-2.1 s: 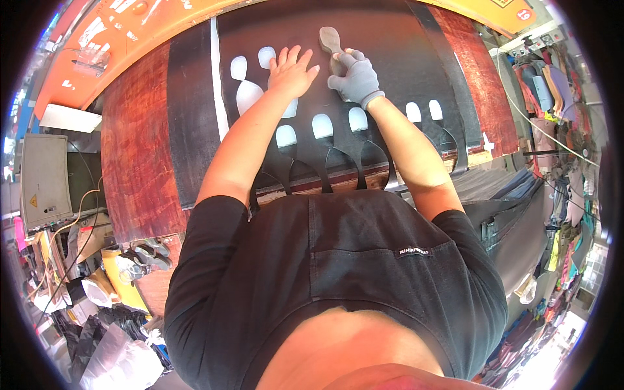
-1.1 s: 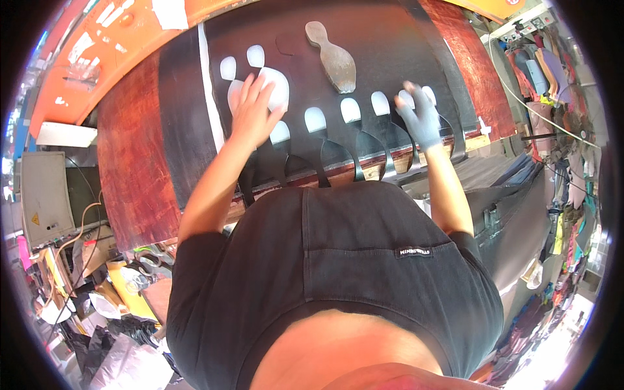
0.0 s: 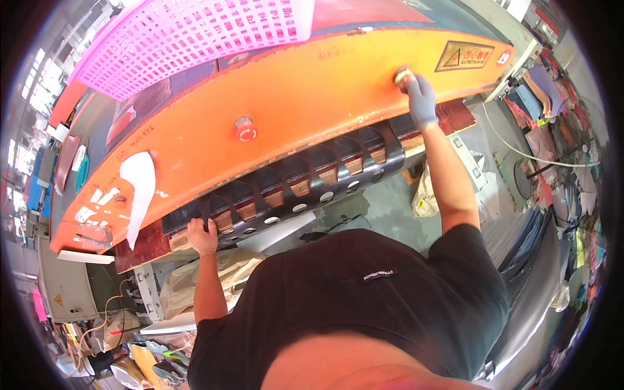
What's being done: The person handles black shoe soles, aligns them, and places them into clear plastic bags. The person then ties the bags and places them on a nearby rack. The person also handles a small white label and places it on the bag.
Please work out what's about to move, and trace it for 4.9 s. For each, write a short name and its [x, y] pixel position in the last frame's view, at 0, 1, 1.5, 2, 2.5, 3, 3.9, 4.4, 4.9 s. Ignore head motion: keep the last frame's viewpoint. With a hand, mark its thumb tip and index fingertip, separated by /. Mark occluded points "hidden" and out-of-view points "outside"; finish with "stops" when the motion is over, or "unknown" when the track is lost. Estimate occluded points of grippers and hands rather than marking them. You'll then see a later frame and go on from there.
sole-shaped metal cutting die: hidden hidden [300, 179] [322, 217] [348, 203] [352, 217] stops
red wooden sliding cutting board: [141, 250] [145, 265] [157, 300] [166, 317] [166, 317] [166, 317] [140, 252] [146, 251] [152, 279]
black sheet with sole cutouts: [297, 175] [300, 185] [305, 230] [328, 256] [328, 256] [328, 256] [295, 190] [294, 190] [301, 192]
left hand: [211, 220]/[206, 225] [217, 233]/[211, 236] [248, 309]/[241, 308] [324, 259]/[314, 238] [327, 268]/[320, 248] [298, 291]/[286, 276] [206, 232]/[202, 237] [200, 224]/[196, 228] [211, 243]/[204, 247]
right hand: [409, 76]/[402, 81] [409, 144]/[411, 147] [295, 188]/[301, 159] [317, 229]/[320, 199] [343, 212]/[348, 193] [382, 225]/[392, 198] [390, 81]/[386, 83] [396, 148]/[402, 152] [411, 164]/[414, 165]

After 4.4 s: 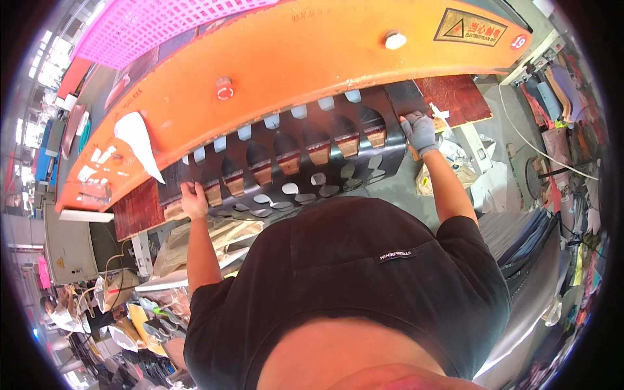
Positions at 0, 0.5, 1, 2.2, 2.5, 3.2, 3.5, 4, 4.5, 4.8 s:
sole-shaped metal cutting die: [344, 184] [344, 184] [314, 150] [361, 162] [355, 147] hidden hidden hidden [332, 99] [332, 99]
red wooden sliding cutting board: [138, 210] [144, 237] [151, 263] [157, 273] [157, 273] [142, 218] [134, 204] [141, 209] [145, 253] [148, 259]
black sheet with sole cutouts: [291, 151] [297, 154] [306, 192] [325, 219] [325, 219] [295, 160] [288, 144] [293, 150] [301, 160] [308, 191]
left hand: [196, 182]/[192, 186] [205, 201]/[199, 204] [230, 275]/[223, 275] unknown
right hand: [401, 118]/[407, 122] [414, 136]/[418, 138] [311, 167]/[319, 138] [354, 183]/[360, 162] [347, 166]/[353, 142] [396, 44]/[391, 50] [400, 64]/[397, 66] [393, 110]/[398, 115] [419, 147]/[421, 150] [360, 155]/[376, 130]

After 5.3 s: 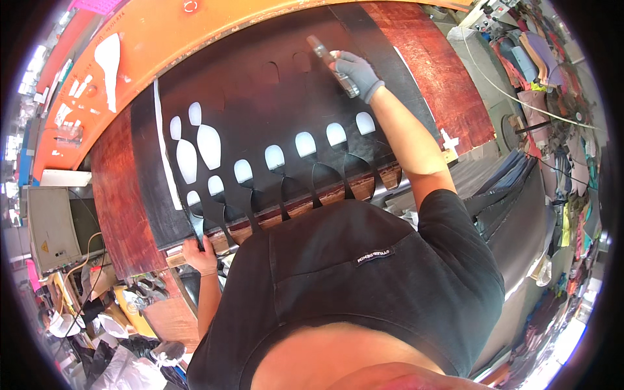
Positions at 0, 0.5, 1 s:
sole-shaped metal cutting die: [333, 66] [337, 71] [344, 74]
left hand: [204, 236]/[200, 247] [206, 240]/[201, 250] [193, 225]/[186, 219]
right hand: [330, 65]/[327, 59] [336, 89]/[338, 65] [383, 79]/[386, 74]

